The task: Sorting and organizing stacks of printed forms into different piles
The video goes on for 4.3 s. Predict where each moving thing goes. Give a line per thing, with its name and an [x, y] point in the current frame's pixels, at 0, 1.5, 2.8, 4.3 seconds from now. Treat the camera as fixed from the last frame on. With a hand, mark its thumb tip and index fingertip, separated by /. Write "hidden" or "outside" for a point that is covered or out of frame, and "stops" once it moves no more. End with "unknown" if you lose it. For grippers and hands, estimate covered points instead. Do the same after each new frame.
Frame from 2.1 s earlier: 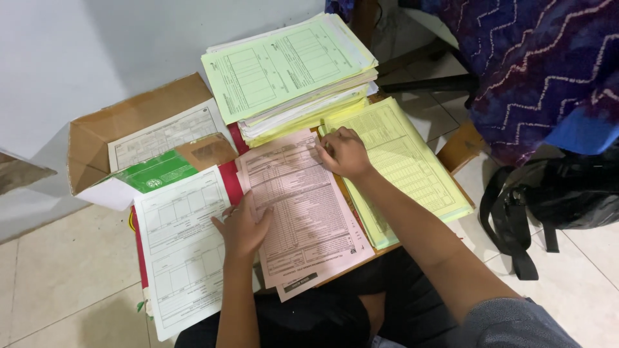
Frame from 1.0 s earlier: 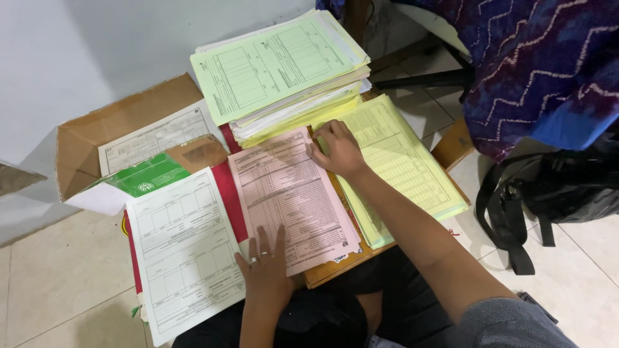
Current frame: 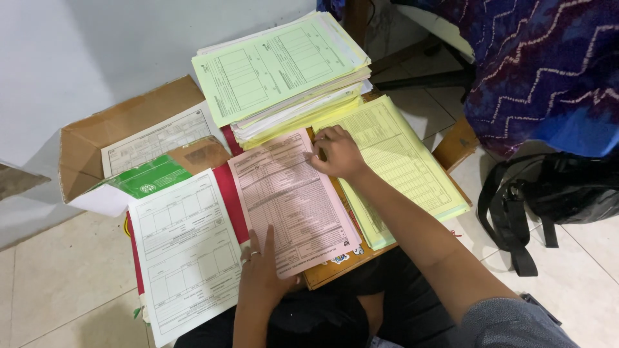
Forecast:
light green printed form: [275, 68] [275, 68] [269, 60] [281, 91]
left hand: [297, 282]/[268, 226] [297, 277]/[268, 221] [255, 106]/[257, 106] [290, 119]/[293, 123]
right hand: [306, 156]/[316, 155] [311, 151]/[312, 149] [314, 141]/[322, 137] [339, 168]/[332, 156]

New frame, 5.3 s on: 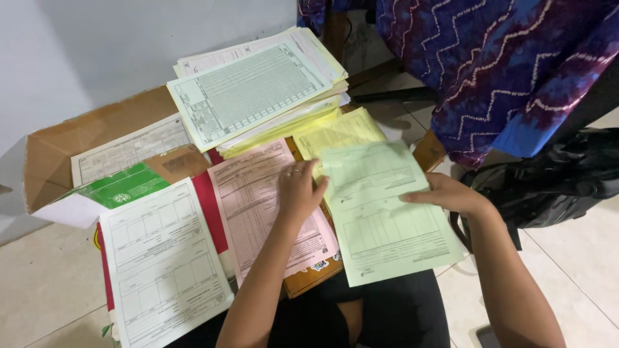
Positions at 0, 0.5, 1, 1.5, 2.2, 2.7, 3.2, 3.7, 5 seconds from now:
light green printed form: [389, 211] [372, 190] [371, 193] [361, 188] [360, 185] [354, 186] [356, 186] [361, 186] [355, 186]
left hand: [326, 176]/[319, 160] [323, 178]/[313, 162] [329, 184]/[314, 162] [327, 187]/[314, 164] [334, 183]/[316, 163] [393, 259]/[387, 219] [389, 244]/[388, 231] [329, 175]/[314, 150] [390, 267]/[393, 222]
right hand: [401, 199]/[403, 187] [386, 174]/[384, 148] [356, 200]/[363, 170] [357, 193]/[366, 166] [362, 140]/[375, 122] [341, 127]/[344, 113] [349, 123]/[348, 119] [365, 128]/[373, 110] [353, 121]/[354, 110]

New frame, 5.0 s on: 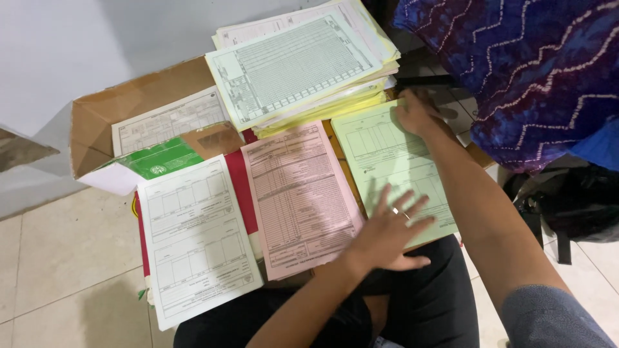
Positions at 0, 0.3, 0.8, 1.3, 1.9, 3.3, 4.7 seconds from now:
light green printed form: [395, 175] [394, 171] [400, 173] [402, 174] [396, 171] [407, 172] [407, 172]
left hand: [427, 265]/[434, 218] [422, 240]/[429, 222] [351, 164]/[347, 145] [363, 170]/[352, 152] [363, 168]/[350, 150] [343, 159]/[351, 141] [265, 86]/[264, 84]
right hand: [399, 104]/[400, 92] [400, 104]/[401, 90] [419, 144]/[424, 118] [413, 153]/[424, 128] [419, 141]/[426, 122] [380, 215]/[388, 177] [382, 212]/[389, 180]

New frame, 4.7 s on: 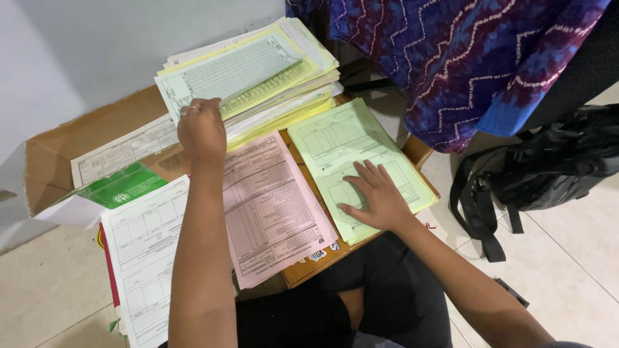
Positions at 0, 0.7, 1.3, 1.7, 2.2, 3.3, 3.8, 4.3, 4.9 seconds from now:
pale blue grid form: [232, 77] [178, 148] [223, 201] [243, 217] [245, 223] [182, 255] [180, 254] [175, 257] [166, 263]
left hand: [217, 107]/[216, 105] [139, 189]/[131, 178] [188, 222]/[158, 221] [211, 221]/[194, 209] [198, 217]/[196, 209] [125, 255]/[99, 240] [130, 265]/[110, 257] [145, 272]/[114, 266] [147, 272]/[113, 262]
right hand: [340, 209]/[344, 179] [343, 209]/[345, 180] [342, 209]/[345, 180] [343, 209]/[346, 181] [343, 208]/[345, 179] [247, 257]/[235, 234] [204, 248]/[199, 227] [205, 233]/[204, 215] [202, 246]/[186, 220]

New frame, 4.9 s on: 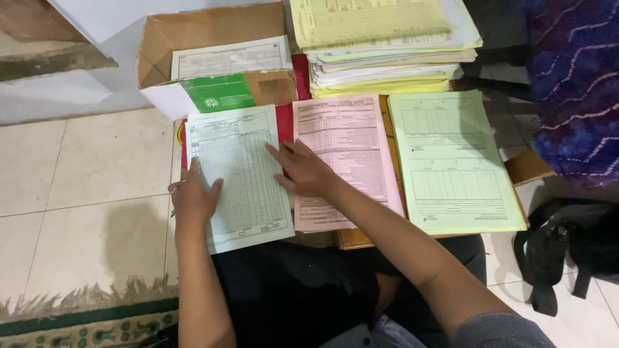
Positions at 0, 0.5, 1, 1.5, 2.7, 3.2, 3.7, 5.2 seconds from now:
yellow printed form: [369, 15] [369, 15] [369, 15] [369, 15] [369, 15] [369, 15] [369, 15] [358, 99]
left hand: [220, 180]/[193, 159] [255, 240]/[209, 178] [256, 252]/[231, 188] [257, 249]/[209, 185] [245, 247]/[199, 185] [255, 208]/[228, 168] [292, 155]/[268, 123] [292, 103]/[299, 91]
right hand: [274, 177]/[267, 148] [276, 175]/[270, 145] [276, 174]/[272, 145] [276, 174]/[272, 147] [276, 170]/[274, 145] [301, 146]/[295, 134] [394, 146]/[397, 137] [396, 147]/[403, 136]

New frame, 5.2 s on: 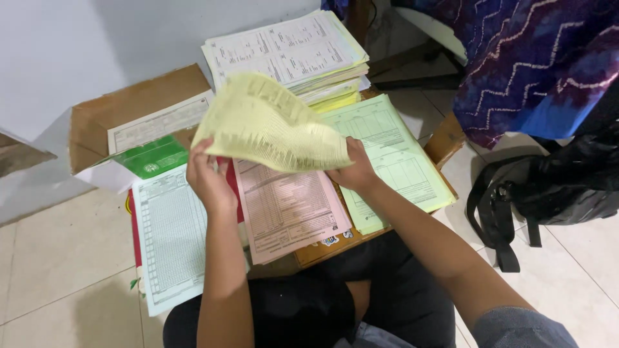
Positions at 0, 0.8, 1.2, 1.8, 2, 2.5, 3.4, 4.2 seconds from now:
yellow printed form: [271, 130] [269, 176] [281, 199] [309, 197] [360, 171] [374, 161] stops
left hand: [207, 151]/[212, 139] [208, 189]/[203, 174] [220, 196]/[214, 176] [262, 154]/[244, 128] [286, 146]/[273, 124] [321, 157]/[322, 146] [324, 164]/[322, 149] [320, 161]/[322, 145]
right hand: [322, 161]/[327, 150] [320, 167]/[322, 151] [322, 159]/[318, 160] [341, 159]/[330, 142] [378, 138]/[382, 116] [395, 124]/[396, 111] [384, 129]/[389, 109] [386, 137]/[392, 118]

